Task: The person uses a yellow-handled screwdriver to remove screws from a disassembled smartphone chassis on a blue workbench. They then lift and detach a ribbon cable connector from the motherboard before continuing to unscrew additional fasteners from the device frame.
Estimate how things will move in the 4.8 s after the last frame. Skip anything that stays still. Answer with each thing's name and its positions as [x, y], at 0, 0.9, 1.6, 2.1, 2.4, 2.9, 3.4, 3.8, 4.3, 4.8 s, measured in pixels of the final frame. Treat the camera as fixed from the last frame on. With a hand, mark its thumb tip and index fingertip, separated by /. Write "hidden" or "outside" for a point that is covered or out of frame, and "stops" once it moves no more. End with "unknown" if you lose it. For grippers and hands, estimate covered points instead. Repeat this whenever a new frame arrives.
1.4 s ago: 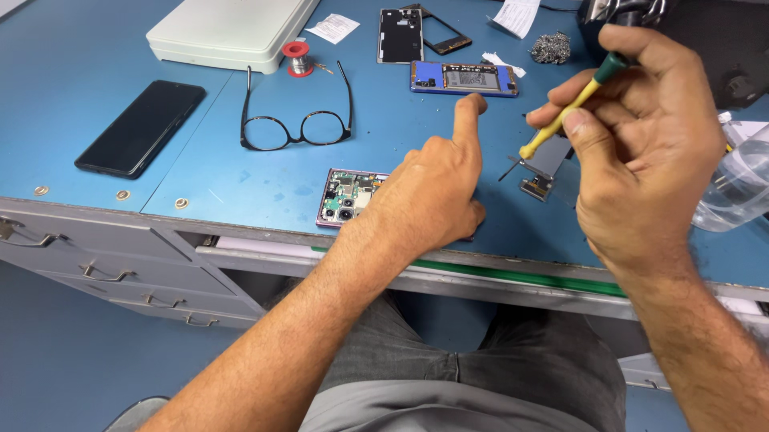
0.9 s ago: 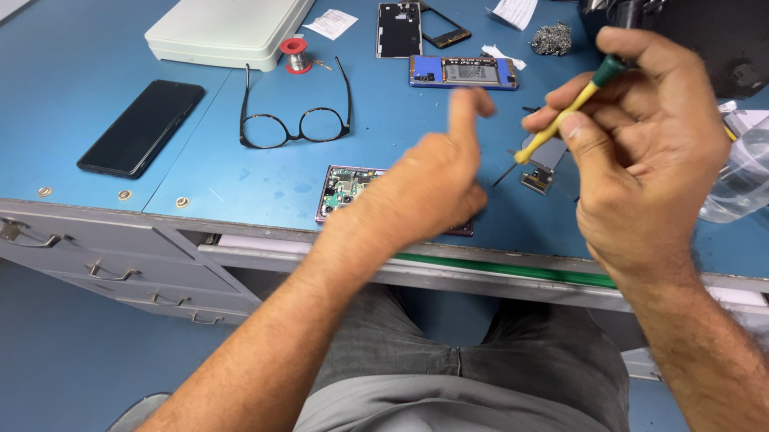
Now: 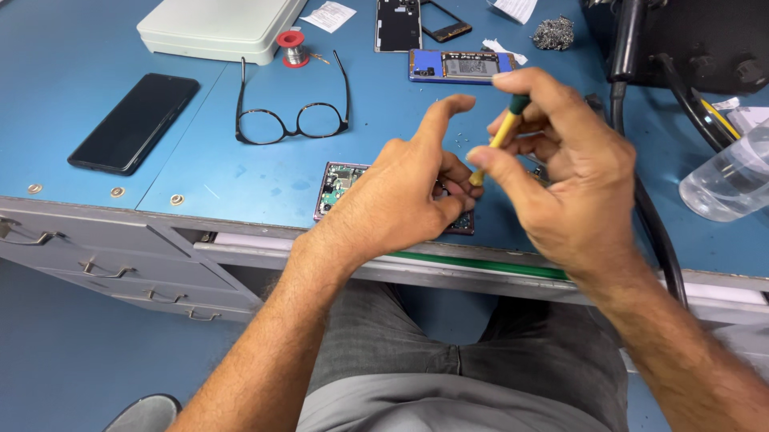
yellow screwdriver with green cap: [497, 140] [494, 141] [490, 145] [490, 141] [489, 140] [499, 141] [561, 122] [522, 158] [513, 153] [513, 157]
left hand: [457, 198]/[472, 101] [443, 187]/[455, 80] [462, 198]/[454, 79] [456, 203]/[458, 83] [456, 200]/[455, 76] [456, 211]/[461, 75] [447, 174]/[456, 70] [404, 139]/[396, 44] [436, 210]/[451, 96] [432, 213]/[449, 100]
right hand: [484, 149]/[502, 86] [479, 147]/[498, 82] [479, 144]/[482, 79] [494, 141]/[488, 90] [478, 143]/[483, 81] [494, 138]/[496, 76] [576, 110]/[607, 49] [534, 145]/[549, 87] [523, 147]/[534, 89] [521, 148]/[528, 95]

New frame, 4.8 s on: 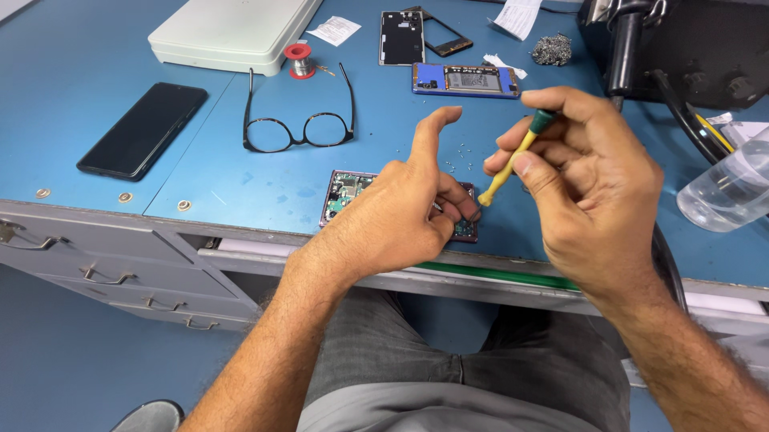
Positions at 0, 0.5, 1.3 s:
yellow screwdriver with green cap: [514, 161] [500, 175] [500, 177]
left hand: [434, 216]/[451, 106] [447, 219]/[453, 106] [465, 222]/[458, 99]
right hand: [522, 153]/[529, 101] [498, 175]/[506, 118] [481, 187]/[489, 128]

